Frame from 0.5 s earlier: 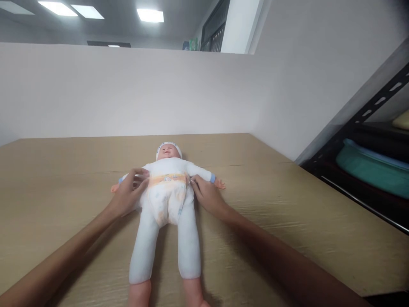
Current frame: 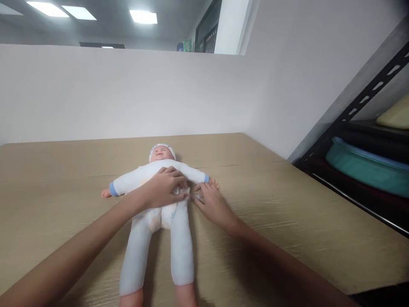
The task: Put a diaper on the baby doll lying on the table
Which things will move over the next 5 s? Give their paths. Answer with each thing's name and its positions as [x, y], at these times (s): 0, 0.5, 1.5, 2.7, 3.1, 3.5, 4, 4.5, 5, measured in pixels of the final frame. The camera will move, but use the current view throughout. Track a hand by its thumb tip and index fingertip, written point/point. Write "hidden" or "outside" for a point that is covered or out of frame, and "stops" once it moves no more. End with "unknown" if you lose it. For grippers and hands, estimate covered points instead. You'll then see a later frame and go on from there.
white patterned diaper: [160, 210] [158, 213] [162, 213] [160, 207] [160, 206] [160, 204] [157, 203] [149, 211] [155, 213]
left hand: [187, 194]/[187, 190] [187, 196]/[187, 189] [186, 197]/[185, 190] [175, 187]/[182, 160] [174, 182]/[181, 162] [169, 178]/[176, 161] [127, 197]/[128, 197] [130, 206]/[122, 213] [127, 195]/[123, 210]
right hand: [193, 196]/[195, 194] [188, 203]/[194, 203] [195, 196]/[204, 201] [171, 179]/[178, 186] [173, 175]/[176, 184] [178, 193]/[167, 182] [180, 196]/[167, 183] [136, 208]/[129, 203] [134, 208]/[138, 210]

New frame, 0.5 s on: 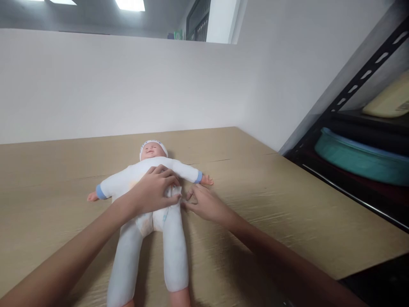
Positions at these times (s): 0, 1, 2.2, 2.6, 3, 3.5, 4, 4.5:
white patterned diaper: [150, 215] [154, 215] [150, 209] [151, 208] [150, 206] [148, 204] [139, 214] [146, 215]
left hand: [179, 195]/[180, 188] [179, 196]/[178, 189] [166, 186]/[173, 157] [166, 181]/[173, 160] [160, 177]/[167, 159] [115, 199]/[117, 199] [119, 209]/[112, 217] [114, 198]/[112, 213]
right hand: [182, 202]/[188, 201] [188, 194]/[198, 199] [163, 178]/[170, 185] [165, 173]/[168, 183] [170, 193]/[157, 182] [172, 195]/[157, 183] [123, 213]/[115, 208] [123, 212]/[128, 213]

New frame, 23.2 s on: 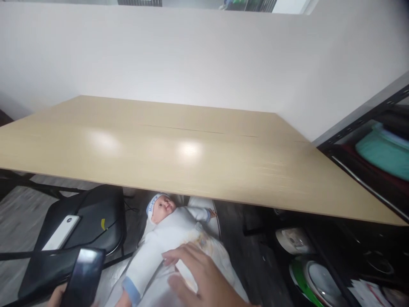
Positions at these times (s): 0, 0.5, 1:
black smartphone: hidden [159, 282] [169, 279]
right hand: [169, 283]/[161, 259] [149, 257]/[161, 227] [165, 233]/[175, 230]

